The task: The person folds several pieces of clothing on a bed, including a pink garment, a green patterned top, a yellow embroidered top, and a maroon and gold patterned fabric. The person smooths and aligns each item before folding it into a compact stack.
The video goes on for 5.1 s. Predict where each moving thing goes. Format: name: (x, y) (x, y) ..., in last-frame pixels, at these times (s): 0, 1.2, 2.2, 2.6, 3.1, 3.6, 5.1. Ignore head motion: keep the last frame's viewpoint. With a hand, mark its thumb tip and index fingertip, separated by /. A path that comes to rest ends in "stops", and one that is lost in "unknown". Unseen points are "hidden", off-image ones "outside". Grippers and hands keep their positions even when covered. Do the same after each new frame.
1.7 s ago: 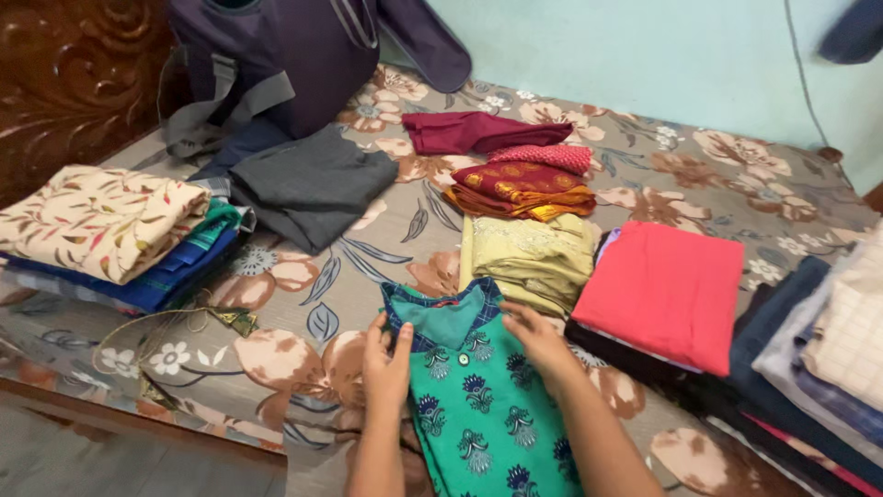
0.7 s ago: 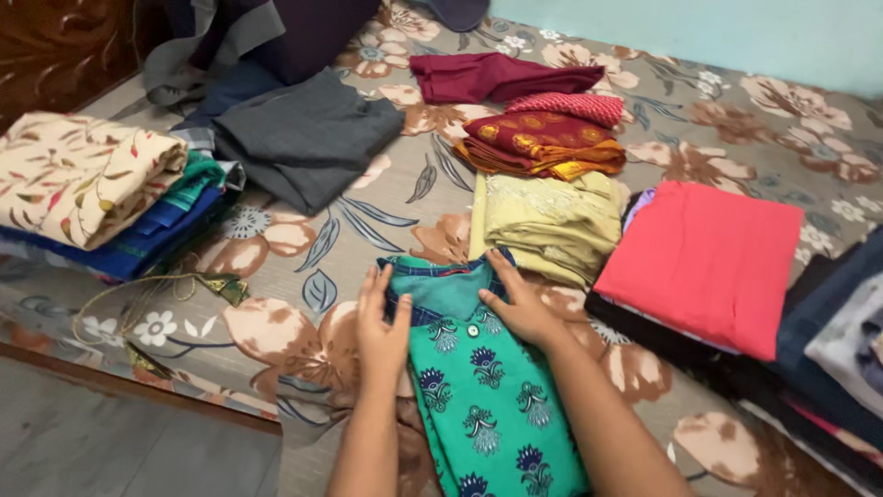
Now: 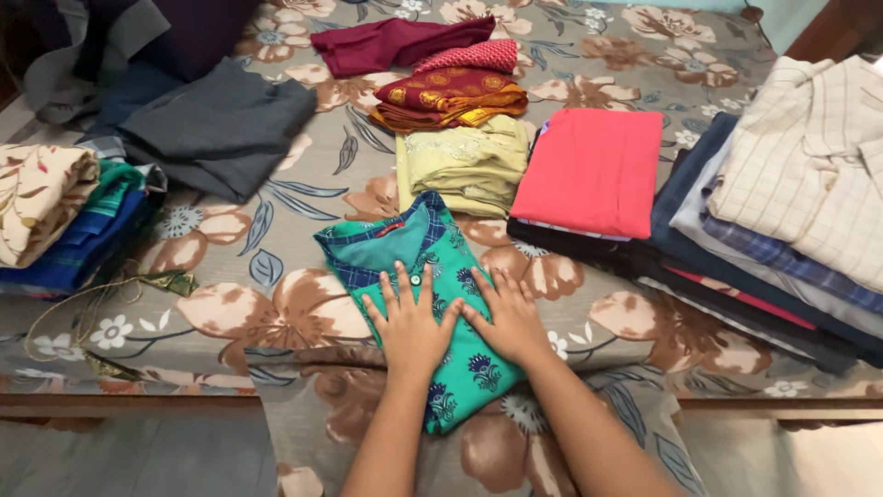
green patterned top: (428, 306) (444, 322) (533, 159) (607, 145) (593, 177) (564, 150) (410, 261)
left hand: (459, 302)/(426, 266) (431, 350)/(385, 317) (482, 113)/(476, 42) (565, 158)/(573, 129) (548, 190)/(528, 181) (520, 132)/(524, 139) (429, 272)/(422, 245)
right hand: (464, 311)/(477, 269) (481, 326)/(507, 278) (583, 145)/(575, 98) (622, 160)/(694, 121) (617, 169)/(639, 122) (604, 138)/(603, 104) (400, 261)/(426, 226)

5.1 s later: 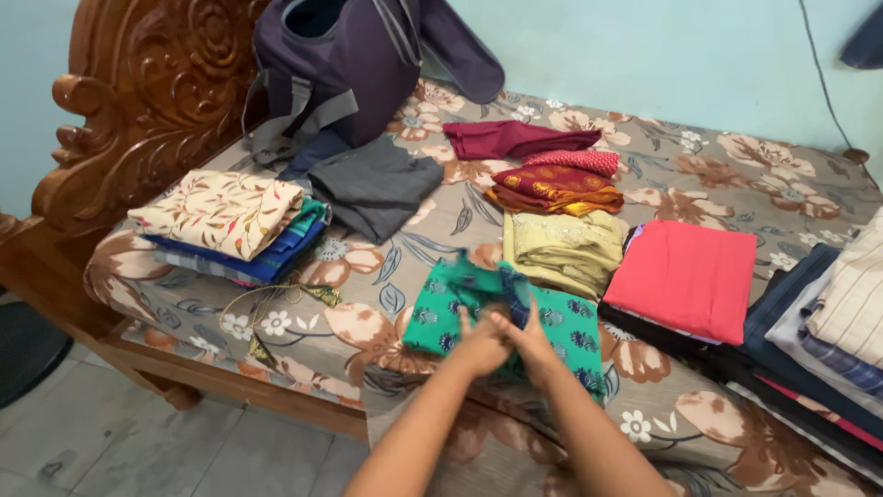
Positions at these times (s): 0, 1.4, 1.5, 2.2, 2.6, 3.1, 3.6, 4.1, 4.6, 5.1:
green patterned top: (504, 320) (499, 361) (506, 360) (506, 365) (504, 360) (502, 364) (504, 365) (513, 367) (525, 353) (543, 370)
left hand: (521, 333)/(515, 309) (460, 346)/(453, 323) (484, 361)/(473, 326) (484, 362)/(472, 325) (482, 362)/(469, 324) (490, 360)/(471, 320) (455, 363)/(442, 328) (468, 404)/(443, 338) (477, 359)/(461, 322) (487, 375)/(471, 329)
right hand: (498, 318)/(521, 293) (677, 378)/(699, 357) (632, 346)/(657, 316) (664, 378)/(652, 334) (697, 363)/(693, 348) (627, 365)/(642, 343) (475, 342)/(517, 306) (451, 342)/(482, 284) (599, 332)/(626, 278) (670, 380)/(662, 344)

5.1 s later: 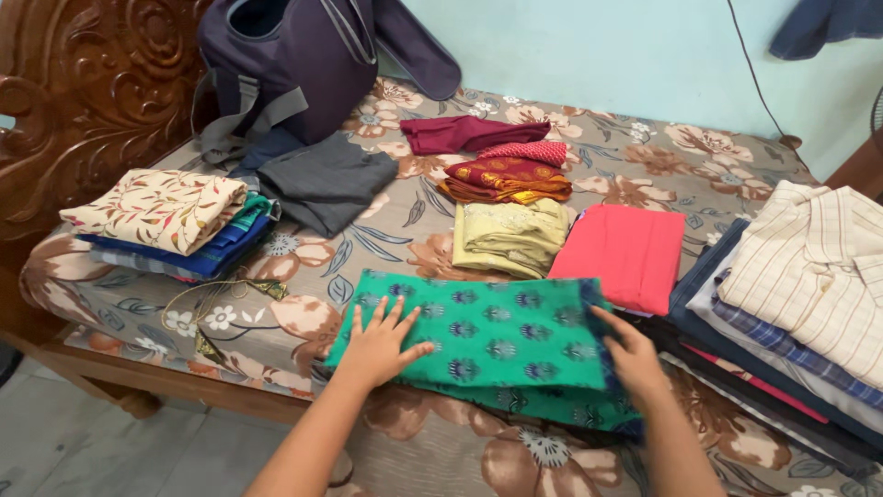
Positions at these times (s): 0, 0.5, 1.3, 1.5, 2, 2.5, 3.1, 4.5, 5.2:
green patterned top: (486, 342) (500, 354) (500, 348) (492, 348) (454, 331) (494, 329) (520, 350) (503, 344) (500, 330)
left hand: (430, 349)/(417, 308) (472, 335)/(467, 302) (412, 321)/(400, 288) (390, 317)/(379, 287) (338, 281)/(336, 254) (538, 371)/(533, 303) (513, 382)/(503, 332) (465, 350)/(458, 324) (522, 340)/(518, 328)
right hand: (603, 345)/(595, 313) (525, 336)/(524, 308) (586, 352)/(601, 325) (614, 361)/(630, 337) (438, 353)/(448, 317) (540, 300)/(529, 287) (556, 353)/(545, 358) (592, 370)/(598, 363) (563, 346)/(565, 349)

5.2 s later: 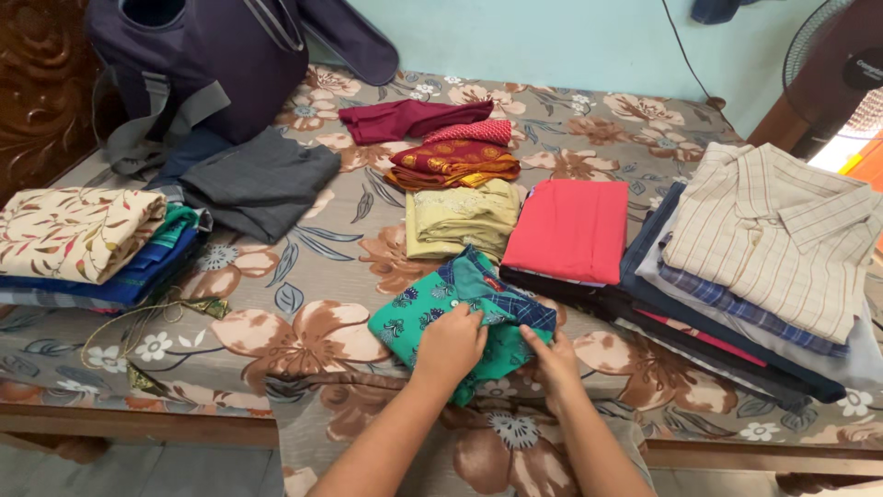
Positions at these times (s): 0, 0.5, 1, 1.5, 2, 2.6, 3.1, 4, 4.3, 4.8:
green patterned top: (462, 320) (453, 319) (457, 319) (453, 321) (455, 317) (462, 334) (476, 335) (316, 202) stops
yellow embroidered top: (465, 217) (465, 217) (465, 217) (465, 217) (465, 217) (465, 217) (465, 217) (465, 217) (462, 220) (411, 220)
left hand: (485, 328)/(480, 317) (489, 347)/(486, 330) (487, 365)/(492, 334) (487, 362)/(494, 336) (494, 367)/(488, 354) (439, 315)/(412, 294) (438, 330)/(436, 330) (273, 203)/(255, 201) (334, 296)/(307, 275) (296, 301)/(300, 282)
right hand: (526, 329)/(529, 331) (520, 303)/(526, 305) (564, 340)/(567, 336) (526, 311)/(532, 294) (546, 311)/(564, 294) (474, 358)/(519, 328) (519, 357)/(543, 315) (376, 202)/(383, 175) (430, 239)/(442, 205) (429, 242)/(408, 219)

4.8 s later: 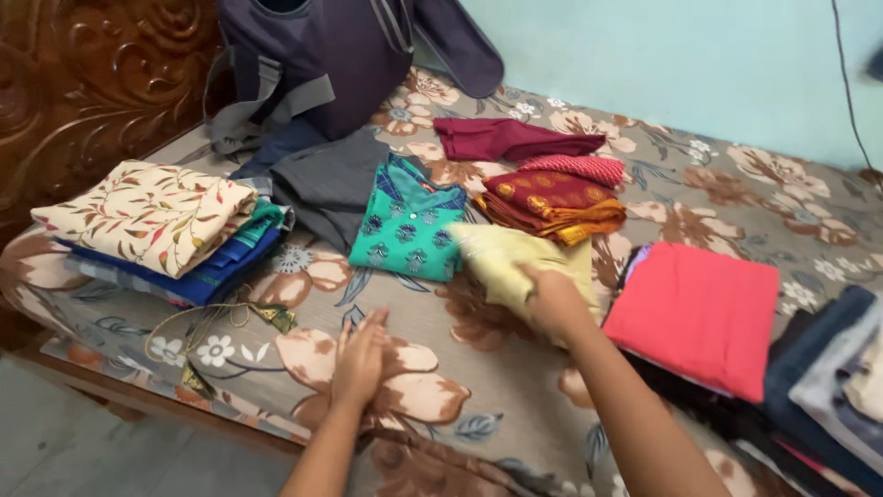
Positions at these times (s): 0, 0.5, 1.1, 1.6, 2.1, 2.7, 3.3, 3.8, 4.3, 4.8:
yellow embroidered top: (521, 269) (502, 400) (526, 396) (520, 402) (686, 412) (679, 420) (690, 426) stops
plain yellow folded garment: hidden hidden hidden (447, 402) (433, 362) (429, 362) (426, 355) (158, 140) (166, 209) (253, 216)
left hand: (378, 332)/(384, 309) (412, 328)/(406, 318) (419, 370)/(432, 368) (451, 390)/(453, 375) (384, 354)/(381, 342) (389, 362)/(366, 347) (393, 341)/(398, 327) (211, 190)/(191, 175) (199, 233)/(140, 237) (502, 377)/(472, 332)
right hand: (537, 298)/(516, 265) (630, 429)/(612, 413) (607, 367)/(630, 336) (533, 426)/(542, 370) (743, 450)/(716, 422) (747, 463)/(808, 457) (524, 457)/(535, 420) (527, 463)/(537, 424) (523, 460)/(531, 420) (527, 457)/(536, 416)

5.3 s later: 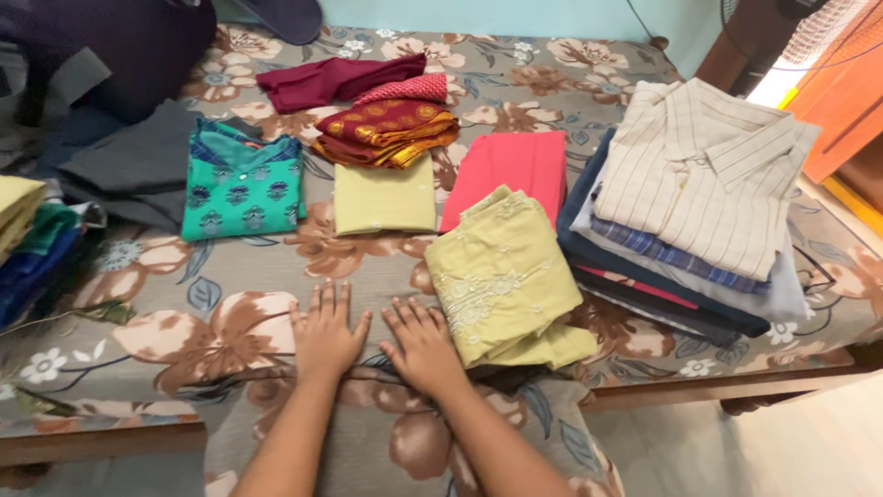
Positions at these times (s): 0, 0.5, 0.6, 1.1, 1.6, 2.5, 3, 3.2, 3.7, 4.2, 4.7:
yellow embroidered top: (502, 282) (502, 276) (500, 275) (501, 278) (435, 299) (376, 303) (388, 294) (351, 300) (344, 304) (348, 307) (328, 312)
left hand: (368, 316)/(344, 282) (365, 310)/(342, 276) (366, 309)/(343, 275) (366, 310)/(342, 277) (291, 285)/(340, 288) (394, 308)/(339, 274) (274, 293)/(309, 245) (124, 296)/(152, 243) (367, 313)/(360, 283) (371, 290)/(376, 283) (401, 289)/(378, 261)
right hand: (382, 346)/(386, 308) (514, 293)/(538, 260) (525, 290)/(550, 261) (535, 284)/(566, 274) (406, 297)/(405, 293) (455, 280)/(501, 265) (460, 287)/(473, 251) (491, 284)/(508, 252) (467, 303)/(467, 282) (520, 289)/(527, 276) (513, 242)/(523, 220)

